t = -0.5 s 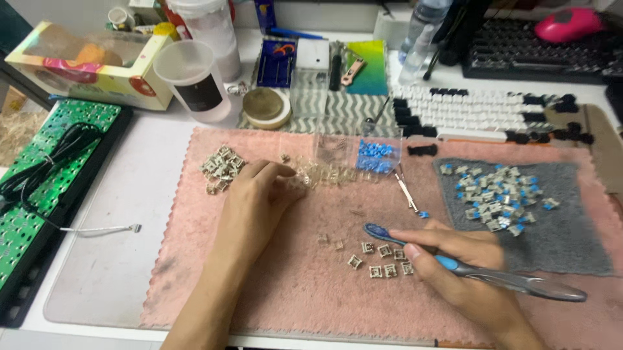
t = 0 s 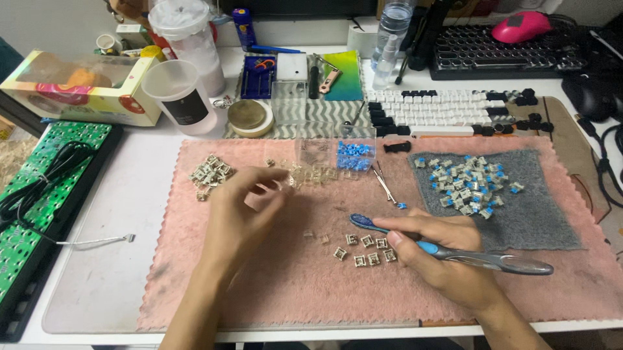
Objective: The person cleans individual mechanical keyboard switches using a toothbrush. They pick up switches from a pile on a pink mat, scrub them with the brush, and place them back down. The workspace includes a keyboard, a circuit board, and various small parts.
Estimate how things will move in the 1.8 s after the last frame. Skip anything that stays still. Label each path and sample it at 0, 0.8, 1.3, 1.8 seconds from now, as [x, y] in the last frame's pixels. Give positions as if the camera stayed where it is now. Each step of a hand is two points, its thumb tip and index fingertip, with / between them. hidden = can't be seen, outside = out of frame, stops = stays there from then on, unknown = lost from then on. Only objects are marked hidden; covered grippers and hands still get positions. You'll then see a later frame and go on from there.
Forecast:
blue and gray toothbrush: [451, 255] [462, 272] [466, 274] [458, 271]
clear plastic switch housing: [288, 182] [351, 241] stops
left hand: [287, 189]/[288, 179] [365, 253]/[363, 242] [361, 249]/[363, 237] [362, 247]/[362, 236]
right hand: [392, 235]/[376, 220] [394, 255]/[374, 237] stops

